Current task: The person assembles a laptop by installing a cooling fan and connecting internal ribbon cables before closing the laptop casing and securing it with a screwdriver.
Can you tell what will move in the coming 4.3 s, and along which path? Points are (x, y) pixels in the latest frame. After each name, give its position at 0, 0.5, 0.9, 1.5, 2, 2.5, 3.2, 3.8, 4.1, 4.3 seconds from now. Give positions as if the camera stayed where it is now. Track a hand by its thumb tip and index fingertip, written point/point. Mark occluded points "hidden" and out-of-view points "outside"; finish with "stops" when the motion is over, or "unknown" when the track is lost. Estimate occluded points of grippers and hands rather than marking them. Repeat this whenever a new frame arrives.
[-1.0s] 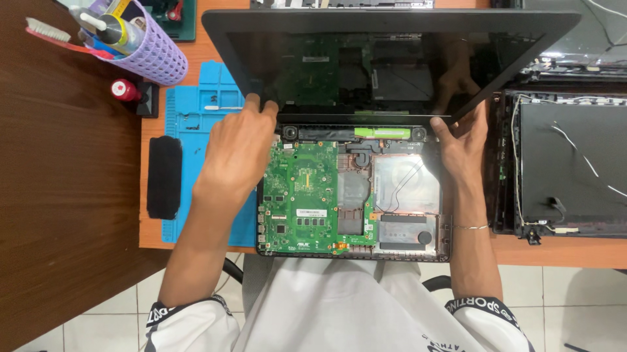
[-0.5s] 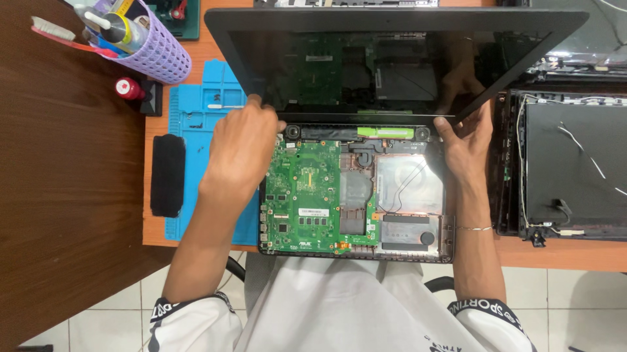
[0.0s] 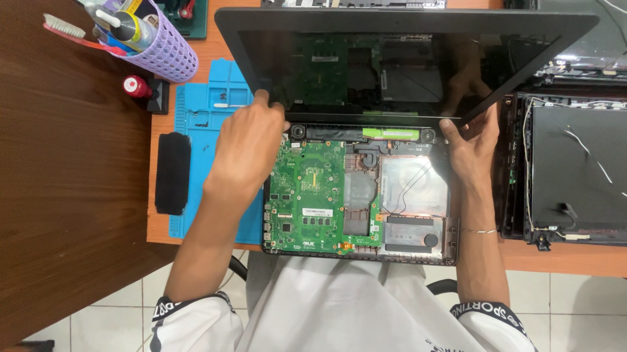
black laptop screen lid: (392, 65) (393, 64) (394, 64) (395, 64) (395, 61) (399, 57) (403, 52) stops
left hand: (276, 124)/(272, 118) (270, 128)/(281, 110) (270, 132)/(273, 121) (265, 131)/(275, 115) (261, 129)/(258, 129) (222, 178)/(221, 169) (239, 201)/(237, 162) (240, 195)/(235, 157) (234, 189)/(229, 171) (238, 179)/(239, 166)
right hand: (439, 120)/(464, 92) (440, 120)/(467, 92) (439, 121)/(468, 91) (441, 121)/(468, 90) (444, 119)/(470, 89) (448, 117)/(474, 96) (450, 116)/(474, 101) (449, 114)/(478, 91) (452, 115)/(478, 97) (447, 117)/(471, 96)

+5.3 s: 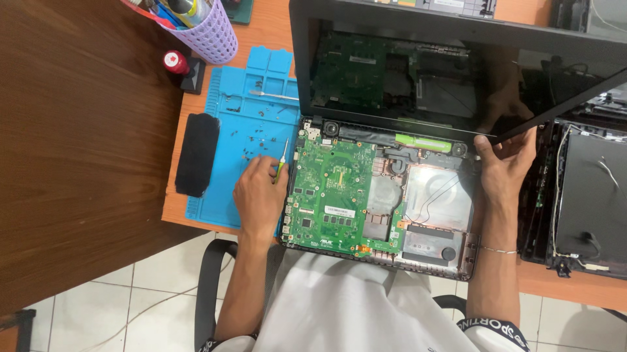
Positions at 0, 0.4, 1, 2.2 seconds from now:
black laptop screen lid: (441, 68) (443, 73) (424, 79) (430, 66)
left hand: (285, 166)/(277, 167) (290, 133)/(287, 117) (303, 109)/(300, 101) (302, 103)/(300, 97)

